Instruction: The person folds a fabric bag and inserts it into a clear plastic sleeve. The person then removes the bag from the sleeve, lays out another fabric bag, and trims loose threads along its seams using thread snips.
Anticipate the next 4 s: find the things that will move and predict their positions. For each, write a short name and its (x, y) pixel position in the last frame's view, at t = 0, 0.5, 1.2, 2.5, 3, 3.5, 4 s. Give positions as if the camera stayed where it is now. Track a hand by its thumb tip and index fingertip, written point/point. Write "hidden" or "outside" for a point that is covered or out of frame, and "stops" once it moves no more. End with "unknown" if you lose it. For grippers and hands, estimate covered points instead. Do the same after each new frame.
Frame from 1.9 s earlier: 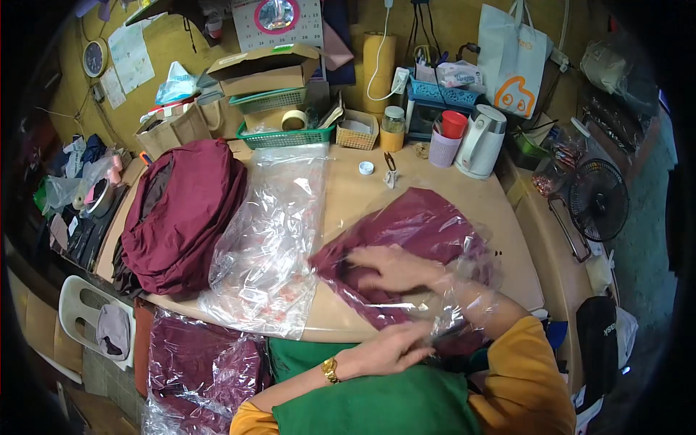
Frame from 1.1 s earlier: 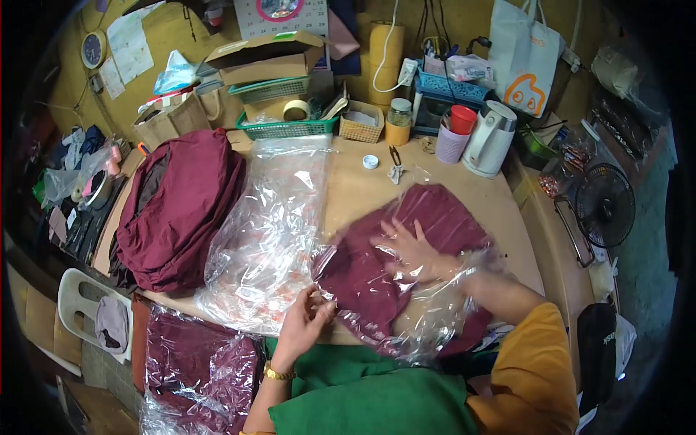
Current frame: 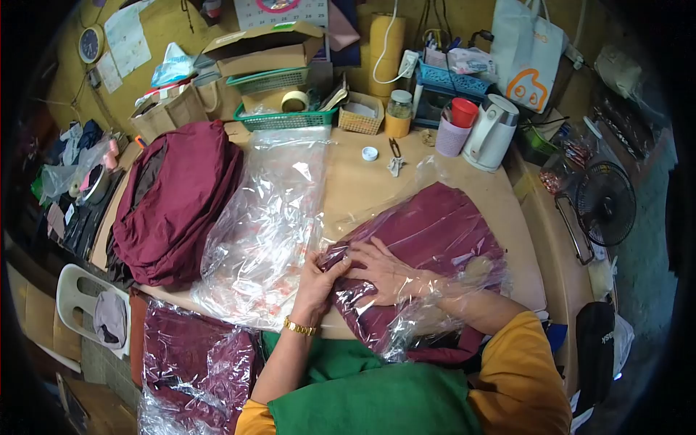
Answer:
maroon fabric shoulder bag: (411, 252) (403, 266) (381, 250) (321, 248) (322, 247) (381, 227) (350, 199)
clear plastic sleeve: (422, 270) (418, 273) (399, 264) (369, 252) (357, 240) (392, 172) (404, 200)
left hand: (345, 260)/(338, 254) (340, 274)/(327, 266) (322, 225)/(323, 228) (298, 314)/(296, 310) (300, 313)/(295, 317) (318, 297)/(368, 304) (285, 243)/(269, 214)
right hand: (360, 303)/(343, 269) (392, 234)/(396, 201) (411, 277)/(422, 225) (500, 239)/(498, 243) (439, 212)/(465, 196) (379, 11)/(388, 33) (547, 177)/(547, 182)

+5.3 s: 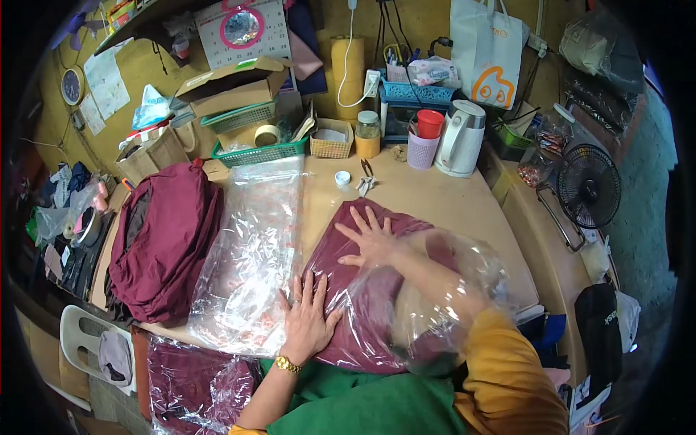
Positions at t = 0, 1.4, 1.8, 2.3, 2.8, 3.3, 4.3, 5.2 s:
maroon fabric shoulder bag: (359, 283) (348, 273) (296, 259) (293, 274) (291, 271) (287, 283) stops
clear plastic sleeve: (402, 288) (386, 292) (353, 254) (353, 272) (361, 276) (363, 280) (332, 272) (316, 287)
left hand: (342, 308)/(322, 275) (305, 273)/(291, 277) (244, 252)/(242, 254) (302, 284)/(273, 249) (316, 287)/(289, 259) (402, 265)/(396, 254) (236, 178)/(224, 179) (361, 276)/(361, 272)
right hand: (342, 262)/(339, 226) (457, 340)/(441, 333) (502, 202)/(499, 209) (462, 223)/(467, 203) (482, 212)/(478, 224) (445, 315)/(407, 277) (480, 217)/(477, 218) (373, 246)/(370, 242)

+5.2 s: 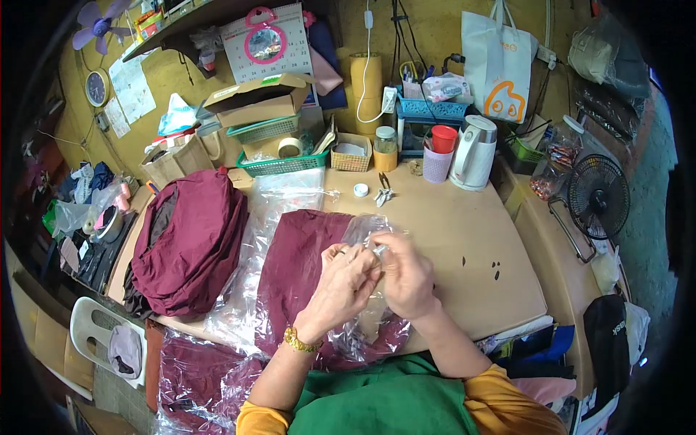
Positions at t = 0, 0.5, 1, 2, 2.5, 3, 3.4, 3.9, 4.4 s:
clear plastic sleeve: (332, 283) (337, 291) (338, 289) (320, 292) stops
left hand: (373, 276)/(373, 271) (363, 279)/(374, 271) (362, 296)/(362, 290) (376, 295)/(369, 274) (365, 287)/(364, 290) (363, 286)/(362, 288) (363, 287)/(360, 290) (359, 288)/(356, 290) (368, 291)/(361, 288)
right hand: (384, 247)/(381, 243) (377, 247)/(356, 250) (405, 235)/(405, 223) (378, 271)/(370, 271) (386, 284)/(384, 278) (394, 287)/(392, 285) (388, 281)/(385, 276) (389, 284)/(396, 284) (364, 291)/(366, 287)

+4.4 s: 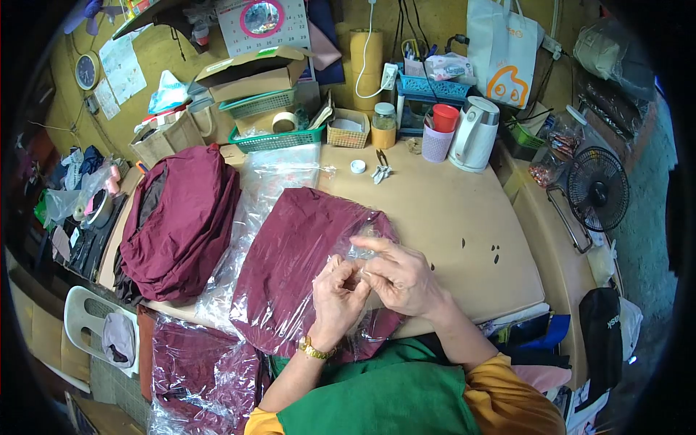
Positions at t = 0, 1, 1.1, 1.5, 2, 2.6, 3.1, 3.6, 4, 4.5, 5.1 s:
maroon fabric shoulder bag: (296, 269) (296, 269) (296, 269) (296, 269) (296, 269) (296, 269) (296, 269) (330, 260) stops
clear plastic sleeve: (322, 275) (322, 275) (322, 275) (322, 275) (321, 273) (323, 273) (333, 274) (367, 262) (366, 260) (360, 264) (370, 262)
left hand: (369, 272)/(362, 268) (368, 272)/(366, 270) (370, 272)/(366, 271) (376, 276)/(370, 274) (379, 289)/(374, 275) (381, 282)/(377, 260) (385, 275)/(384, 270) (355, 276)/(336, 250) stops
right hand: (367, 272)/(369, 267) (402, 248)/(399, 246) (388, 261)/(389, 261) (386, 279)/(394, 276) (384, 279)/(380, 269) (399, 271)/(396, 280) (415, 252)/(409, 247) (435, 268)/(445, 266) (429, 257)/(437, 248) (414, 258)/(418, 255) (497, 206)/(503, 203)

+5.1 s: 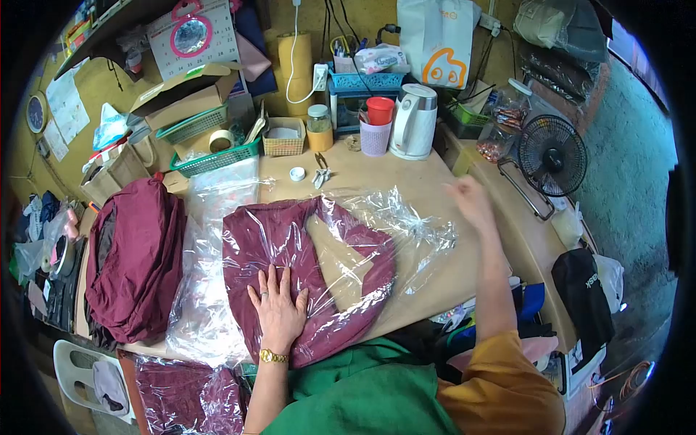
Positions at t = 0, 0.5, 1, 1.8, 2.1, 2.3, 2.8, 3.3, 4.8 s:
maroon fabric shoulder bag: (283, 276) (283, 276) (313, 249) (401, 172) (372, 244) (365, 245) (358, 250) (364, 250) (149, 421)
clear plastic sleeve: (321, 270) (329, 267) (324, 270) (299, 136) (324, 252) (323, 252) (314, 267) (318, 267) outside
right hand: (444, 191)/(451, 187) (429, 180)/(437, 179) (417, 244)/(425, 228) (414, 252)/(395, 240) (434, 228)/(447, 204) (373, 297)/(375, 258) (327, 208)/(331, 189) (328, 212)/(331, 187) (154, 388)/(142, 380)

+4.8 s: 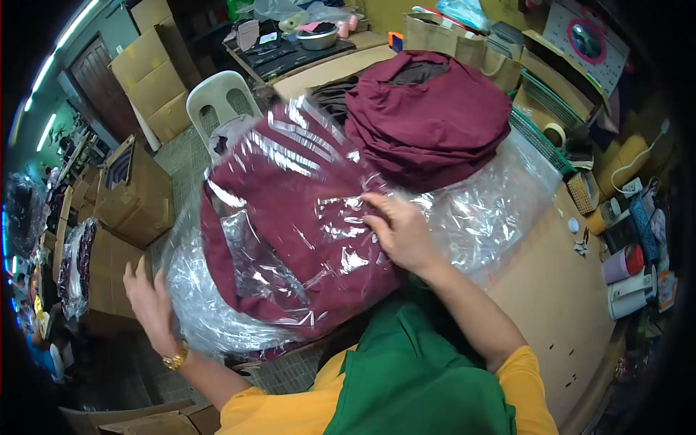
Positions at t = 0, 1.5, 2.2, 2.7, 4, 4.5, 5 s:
maroon fabric shoulder bag: (307, 223) (333, 245) stops
clear plastic sleeve: (277, 239) (314, 255) stops
maroon fabric bag with dark lining: (426, 117) (426, 117) (426, 117) (429, 116) (521, 287) (516, 300) (521, 300)
thread snips: (585, 235) (585, 235) (585, 235) (581, 251) (601, 346) hidden hidden
small crumpled white rag: (581, 248) (584, 244) (595, 253) (584, 236) stops
left hand: (153, 278)/(139, 262) (493, 270)/(501, 234) (479, 164)/(476, 118) (444, 112)/(431, 113) (540, 340)/(548, 334) (495, 332)/(507, 293) (505, 366)/(527, 345)
right hand: (369, 217)/(368, 198) (568, 235)/(575, 228) (587, 250)/(589, 245) (583, 263)/(584, 256) (591, 333)/(598, 317) (527, 323)/(536, 309) (552, 317)/(548, 308)

